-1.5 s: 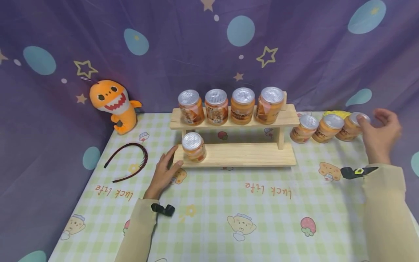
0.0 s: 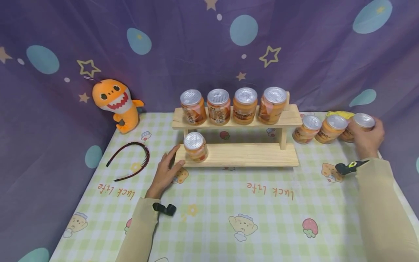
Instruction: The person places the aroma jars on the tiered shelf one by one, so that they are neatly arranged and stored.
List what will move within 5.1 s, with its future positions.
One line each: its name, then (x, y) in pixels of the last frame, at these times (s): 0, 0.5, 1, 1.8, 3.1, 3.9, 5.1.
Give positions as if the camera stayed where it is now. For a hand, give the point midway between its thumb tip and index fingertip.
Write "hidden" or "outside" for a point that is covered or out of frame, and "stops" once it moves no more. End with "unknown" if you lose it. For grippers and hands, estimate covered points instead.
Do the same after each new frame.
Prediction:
orange aroma jar with silver lid: (356, 127) (357, 128) (359, 131) (367, 134) (371, 135) (357, 133) (313, 135)
right hand: (355, 118) (353, 120) (355, 121) (362, 126) (368, 126) (349, 125) (306, 128)

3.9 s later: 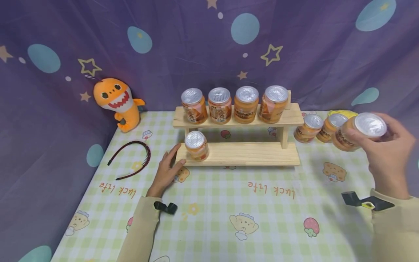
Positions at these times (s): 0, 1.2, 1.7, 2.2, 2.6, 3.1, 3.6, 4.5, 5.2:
orange aroma jar with silver lid: (359, 132) (315, 134) (296, 137) (280, 138) (266, 139) (250, 139) (235, 141) (221, 144) (220, 144)
right hand: (351, 124) (308, 127) (287, 130) (270, 132) (257, 133) (239, 135) (224, 137) (211, 140) (211, 139)

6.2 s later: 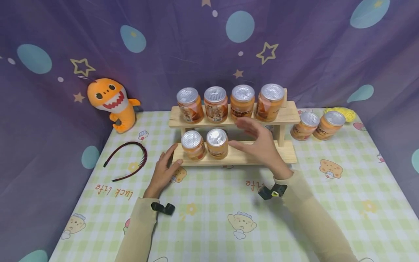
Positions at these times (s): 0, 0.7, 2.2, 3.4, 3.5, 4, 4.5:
right hand: (229, 131) (260, 121) (329, 100) (332, 110) (331, 111) (328, 113) (325, 115)

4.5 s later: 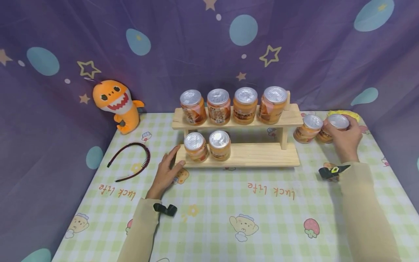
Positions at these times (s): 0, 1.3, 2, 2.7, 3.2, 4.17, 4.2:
orange aroma jar with silver lid: (333, 128) (342, 130) (350, 127) (338, 127) (327, 128) (282, 135) (280, 136)
right hand: (329, 118) (338, 120) (342, 118) (329, 117) (317, 120) (271, 129) (270, 129)

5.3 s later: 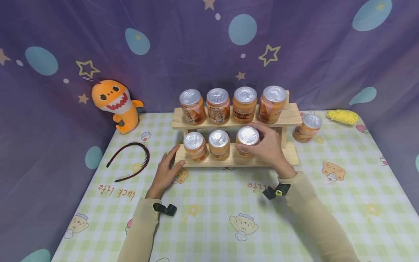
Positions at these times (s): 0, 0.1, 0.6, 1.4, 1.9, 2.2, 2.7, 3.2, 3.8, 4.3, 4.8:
right hand: (238, 137) (237, 137) (233, 139) (245, 135) (263, 127) (276, 123) (306, 114) (326, 107) (323, 108) (309, 114) (304, 119)

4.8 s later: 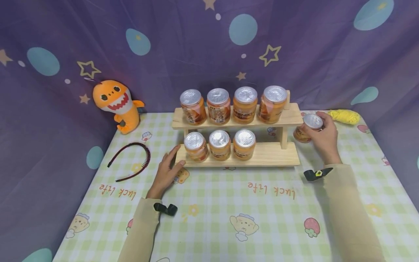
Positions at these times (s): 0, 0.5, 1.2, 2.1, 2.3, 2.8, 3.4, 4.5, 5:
orange aroma jar with silver lid: (308, 128) (308, 128) (314, 127) (331, 126) (333, 126) (338, 123) (332, 128) (286, 136) (279, 139)
right hand: (305, 119) (303, 120) (309, 118) (323, 118) (325, 118) (331, 114) (324, 114) (280, 125) (271, 130)

